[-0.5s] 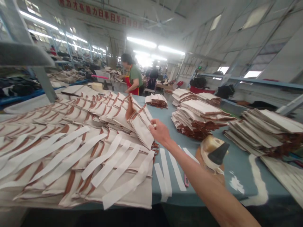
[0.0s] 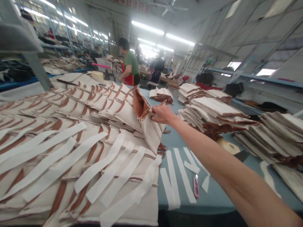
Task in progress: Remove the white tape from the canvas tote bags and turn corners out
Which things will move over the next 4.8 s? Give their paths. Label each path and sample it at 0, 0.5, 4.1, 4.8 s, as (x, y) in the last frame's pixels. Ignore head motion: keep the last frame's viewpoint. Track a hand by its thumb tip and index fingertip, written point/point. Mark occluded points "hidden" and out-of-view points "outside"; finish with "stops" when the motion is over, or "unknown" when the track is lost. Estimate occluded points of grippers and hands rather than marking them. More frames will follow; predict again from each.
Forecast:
cream canvas tote bag with brown lining: (154, 125) (165, 109) hidden hidden
right hand: (152, 116)/(152, 113) (157, 109)/(155, 110) unknown

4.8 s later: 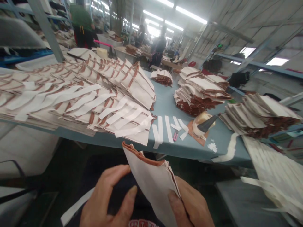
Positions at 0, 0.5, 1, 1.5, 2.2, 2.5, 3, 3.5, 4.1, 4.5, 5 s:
cream canvas tote bag with brown lining: (154, 183) (134, 190) (121, 171) (127, 173) (131, 175) (129, 173) (126, 173) (125, 172) (126, 170) (127, 169) (124, 176)
left hand: (124, 182)/(122, 165) (114, 172)/(121, 166) (108, 165)/(111, 164) (123, 176)/(127, 182) (130, 174)/(131, 185) (130, 176)/(134, 184) (131, 177)/(131, 186) (126, 175)/(129, 185) (126, 174)/(130, 183) (126, 173)/(125, 187) (123, 168)/(125, 184)
right hand: (168, 194)/(156, 185) (149, 200)/(138, 189) (130, 180)/(122, 170) (138, 186)/(130, 174) (131, 174)/(135, 178) (136, 172)/(135, 180) (136, 174)/(136, 182) (133, 175)/(132, 183) (131, 179)/(132, 182) (130, 181)/(131, 185) (129, 178)/(135, 183)

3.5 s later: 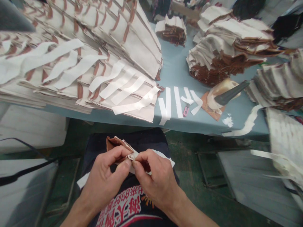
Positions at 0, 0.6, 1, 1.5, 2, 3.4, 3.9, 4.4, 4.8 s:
cream canvas tote bag with brown lining: (126, 154) (128, 152) (128, 151) (125, 159) (125, 162) hidden hidden (146, 171) (148, 166)
white tape strip: (164, 158) (164, 158) (164, 158) (164, 158) (164, 158) (157, 151) (154, 151) (150, 150) (167, 149)
left hand: (128, 158)/(132, 167) (128, 157)/(133, 166) (127, 156)/(128, 170) (123, 151)/(128, 166) (134, 175)/(133, 191) unknown
right hand: (136, 159)/(135, 165) (135, 161)/(136, 164) (134, 164)/(135, 167) (132, 161)/(139, 165) (136, 180)/(142, 185) (160, 146)/(160, 149) (154, 151)/(157, 147) (146, 151)/(148, 147) (163, 147)/(162, 156)

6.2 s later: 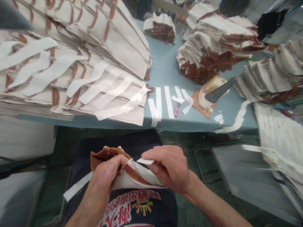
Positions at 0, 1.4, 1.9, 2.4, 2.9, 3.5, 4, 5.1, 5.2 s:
cream canvas tote bag with brown lining: (127, 172) (117, 164) (119, 161) (119, 159) (117, 164) (118, 166) stops
white tape strip: (145, 161) (129, 162) (131, 159) (133, 159) (127, 163) (127, 168) (128, 171) (134, 178) (135, 185)
left hand: (122, 158)/(130, 176) (126, 168)/(130, 165) (127, 159)/(130, 164) (123, 163)/(131, 167) (122, 161)/(126, 165) (122, 157)/(123, 169) (124, 158)/(122, 171) (126, 163)/(125, 168) (124, 165)/(123, 171)
right hand: (149, 159)/(143, 162) (130, 159)/(134, 165) (131, 157)/(134, 162) (128, 162)/(135, 164) (124, 161)/(133, 165) (122, 166)/(132, 169) (118, 167)/(132, 169) (126, 169)/(134, 168) (126, 172)/(134, 171)

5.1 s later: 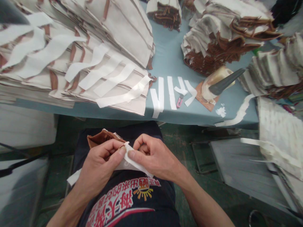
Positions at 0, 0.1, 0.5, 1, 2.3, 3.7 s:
cream canvas tote bag with brown lining: (121, 153) (120, 152) (121, 156) (124, 172) (136, 177) (136, 172)
white tape strip: (136, 163) (137, 169) (137, 178) (125, 190) (138, 208) (150, 209)
left hand: (128, 149)/(126, 154) (126, 150)/(125, 156) (126, 153)/(123, 162) (122, 160)/(118, 167) (119, 168)/(118, 173) (114, 167)/(122, 183)
right hand: (128, 154)/(136, 154) (128, 157)/(136, 156) (125, 162)/(132, 164) (129, 161)/(132, 149) (128, 172)/(132, 173) (135, 175)/(143, 178)

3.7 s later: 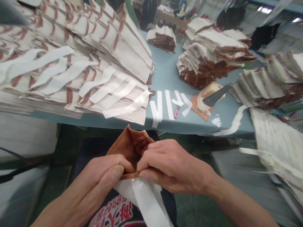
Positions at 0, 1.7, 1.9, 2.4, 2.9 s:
cream canvas tote bag with brown lining: (137, 173) (168, 177) (170, 172) (144, 168) (141, 172)
white tape strip: (149, 205) hidden (141, 190) (129, 195) (130, 199)
right hand: (137, 174)/(143, 179) (195, 144)/(192, 155) (183, 143)/(190, 151) (149, 140)/(150, 148) (138, 174)/(148, 160)

